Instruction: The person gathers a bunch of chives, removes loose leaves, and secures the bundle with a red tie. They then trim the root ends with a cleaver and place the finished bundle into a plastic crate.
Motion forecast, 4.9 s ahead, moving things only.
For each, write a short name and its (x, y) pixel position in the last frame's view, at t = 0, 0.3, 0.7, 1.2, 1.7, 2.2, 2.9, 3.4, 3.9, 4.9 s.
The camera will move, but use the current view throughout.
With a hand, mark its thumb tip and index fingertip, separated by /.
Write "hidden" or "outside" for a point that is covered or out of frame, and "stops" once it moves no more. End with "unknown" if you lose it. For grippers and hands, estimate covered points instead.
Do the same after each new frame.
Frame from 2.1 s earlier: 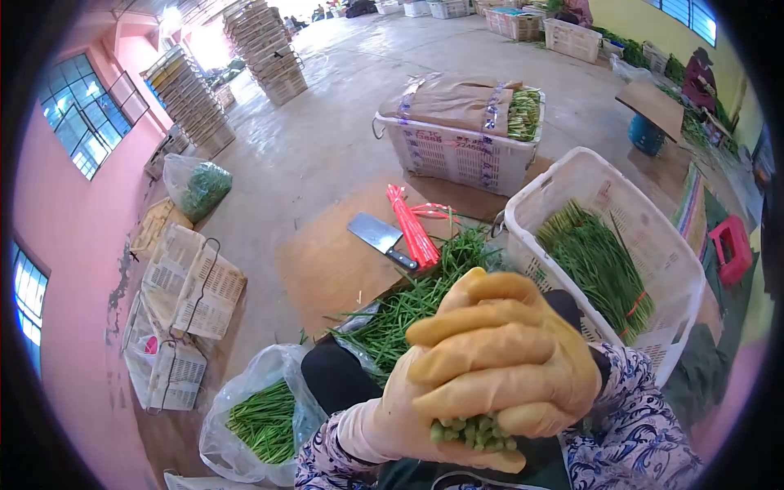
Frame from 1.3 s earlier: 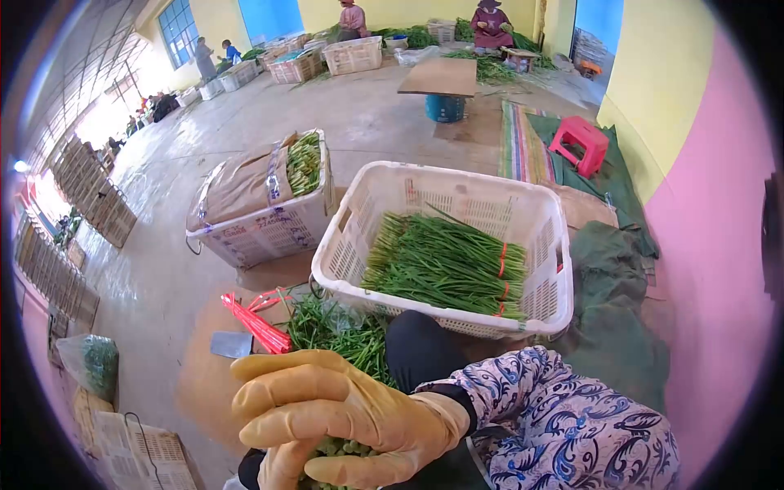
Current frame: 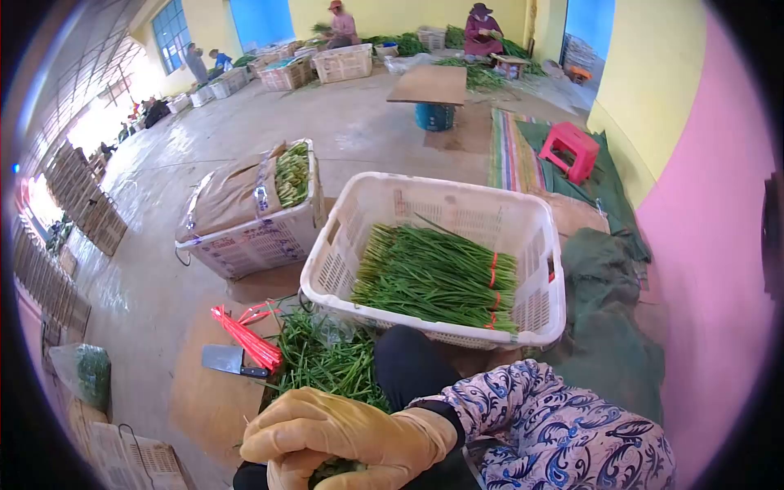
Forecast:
chive bundle with red tie: (334, 469) (316, 481) outside (281, 466) (224, 436) (239, 428) (207, 439) (259, 450) (267, 445) (236, 447)
left hand: (378, 484)/(315, 425) outside/(302, 433) outside/(311, 445) (383, 473)/(310, 415) (169, 423)/(143, 385) (183, 439)/(142, 378) (157, 433)/(161, 420) (198, 456)/(206, 441) (195, 462)/(201, 450) (175, 477)/(178, 461)
right hand: outside/(279, 486) (318, 486)/(253, 450) (301, 463)/(242, 414) (300, 456)/(240, 402) (250, 431)/(225, 342) (209, 414)/(198, 379) (296, 443)/(258, 402) (279, 423)/(264, 408) (262, 411)/(247, 396) (314, 445)/(317, 443)

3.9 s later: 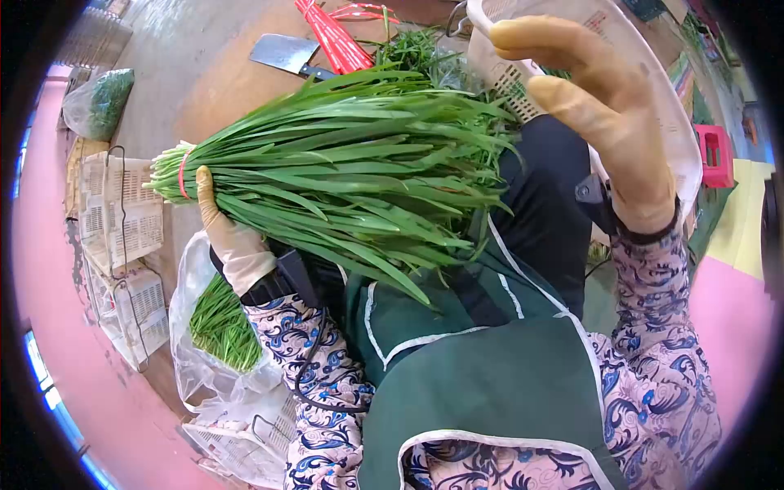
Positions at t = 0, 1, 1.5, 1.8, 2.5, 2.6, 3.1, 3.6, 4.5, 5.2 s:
chive bundle with red tie: (337, 165) (282, 154) (260, 165) (251, 168) (258, 162) (258, 166) (314, 175) (327, 179) (288, 147) (272, 157)
left hand: (200, 173)/(219, 152) (152, 203)/(169, 172) (150, 234)/(159, 206) (156, 229)/(163, 203) (170, 213)/(174, 190) (175, 202)/(177, 181) (211, 173)/(221, 151) (208, 175)/(222, 149) (176, 211)/(178, 189) (177, 203)/(176, 181)
right hand: (527, 95)/(502, 52) (504, 200)/(499, 199) (428, 153)/(408, 136) (356, 240)/(320, 218) (339, 123)/(271, 43) (276, 146)/(226, 32) (333, 143)/(312, 103) (420, 139)/(371, 82) (488, 209)/(471, 202) (499, 184)/(492, 172)

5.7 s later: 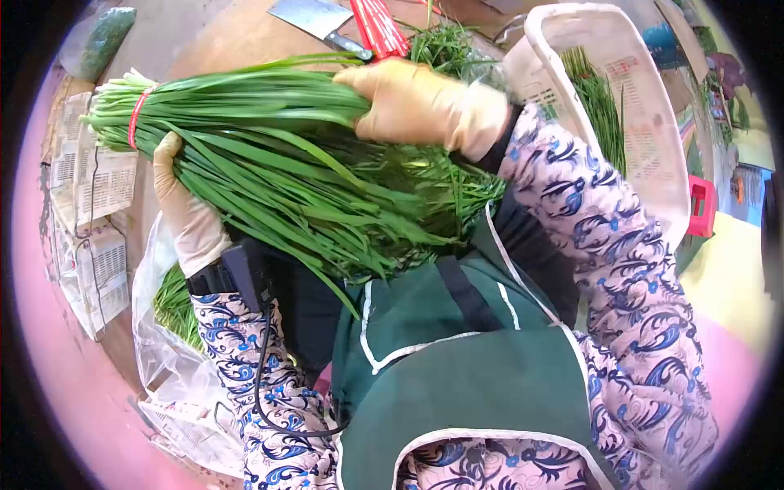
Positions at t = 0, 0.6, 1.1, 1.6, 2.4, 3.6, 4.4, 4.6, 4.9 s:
chive bundle with red tie: (270, 141) (308, 152) (294, 149) (292, 158) (306, 165) (335, 168) (243, 20) outside (533, 87)
left hand: (167, 135)/(182, 114) (172, 142)/(193, 119) (181, 130)/(198, 109) (182, 121)/(211, 98) (217, 114)/(234, 97) (200, 127)/(215, 105) (309, 45)/(158, 23) (563, 70)/outside (518, 204)/(570, 127)
right hand: (353, 124)/(341, 100) (447, 118)/(417, 96) (444, 74)/outside (306, 142)/(293, 100) (327, 132)/(327, 55) (441, 147)/(422, 46) (312, 75)/(308, 9) (538, 10)/outside (677, 112)/(648, 82)

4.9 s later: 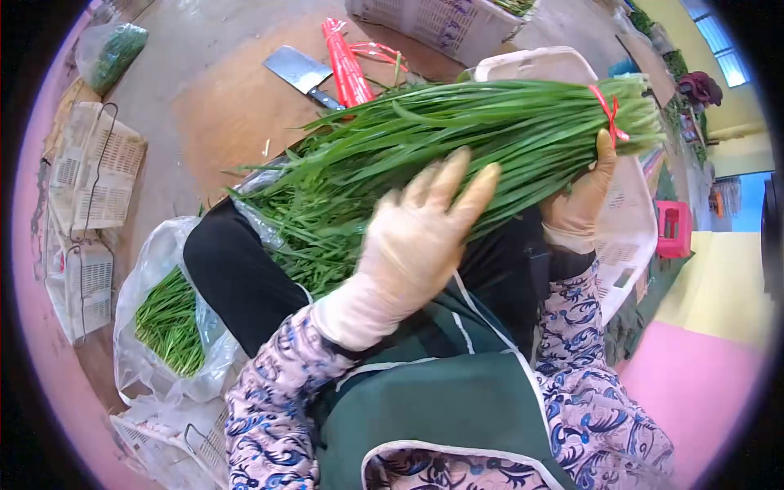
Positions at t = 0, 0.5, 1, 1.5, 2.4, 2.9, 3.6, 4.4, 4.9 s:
chive bundle with red tie: (472, 135) (488, 147) (382, 180) (321, 189) (295, 136) (298, 131) (313, 118) (312, 123) (315, 113)
left hand: (452, 236)/(487, 164) (215, 187)/(187, 132) (428, 152)/(391, 38) (268, 107)/(285, 101) (241, 79)/(247, 86) (220, 79)/(232, 81) (215, 89)/(222, 80) (212, 84)/(224, 80) (208, 84)/(219, 80)
right hand: (609, 136)/(581, 114) (632, 168)/(603, 144) (431, 30)/(394, 17) (275, 174)/(279, 102) (331, 171)/(350, 182) (379, 226)/(380, 216) (361, 205)/(351, 192) (308, 194)/(334, 228) (344, 251)/(349, 235)

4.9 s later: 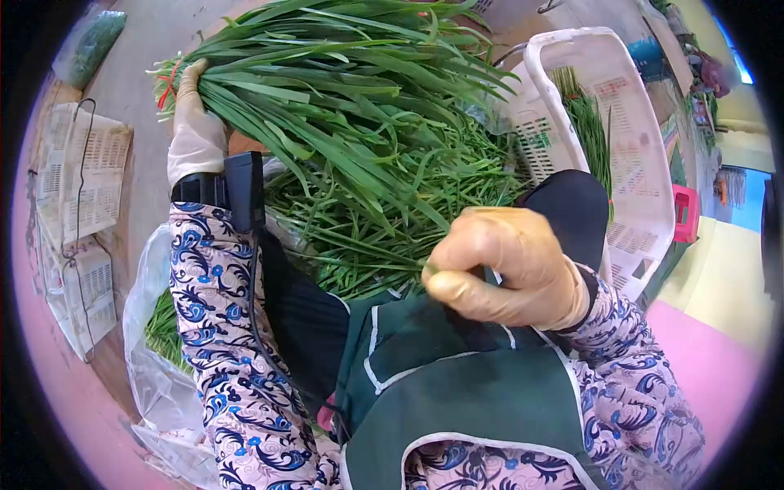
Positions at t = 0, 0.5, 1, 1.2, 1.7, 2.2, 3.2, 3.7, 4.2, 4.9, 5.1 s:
chive bundle with red tie: (337, 86) (341, 87) (328, 92) (325, 84) (329, 84) (359, 98) (327, 86) (331, 91) (377, 106) (384, 129) (396, 140)
left hand: (202, 60)/(215, 54) (204, 59)/(217, 51) (197, 64)/(214, 53) (195, 66)/(216, 54) (229, 63)/(244, 50) (240, 60)/(254, 44) (217, 62)/(235, 45) (239, 54)/(252, 40) (297, 56)/(314, 52) (318, 69)/(329, 66) (318, 70)/(335, 64)
right hand: (435, 286)/(443, 268) (420, 194)/(426, 180) (455, 256)/(456, 249) (493, 290)/(502, 272) (404, 93)/(398, 19) (435, 72)/(417, 18) (371, 221)/(343, 146) (555, 7)/outside (409, 64)/(387, 38) (433, 78)/(418, 6) (429, 72)/outside

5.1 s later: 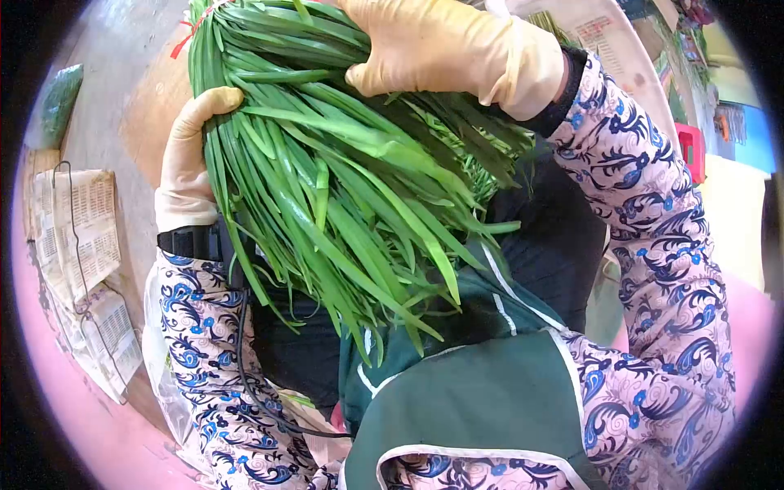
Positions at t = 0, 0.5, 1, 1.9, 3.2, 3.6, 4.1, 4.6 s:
chive bundle with red tie: (331, 141) (290, 135) (230, 90) (390, 156) (342, 152) (363, 172) (262, 141) hidden
left hand: (232, 92)/(254, 77) (219, 92)/(236, 79) (156, 101)/(166, 66) (320, 112)/(341, 74) (183, 176)/(209, 122) (226, 144)/(253, 109) (155, 182)/(169, 141) (615, 115)/outside
right hand: (346, 57)/outside (353, 125)/(342, 46) (479, 115)/(411, 41) (386, 98)/(351, 43) (394, 212)/(336, 107) (399, 180)/(352, 114) (583, 97)/outside unknown

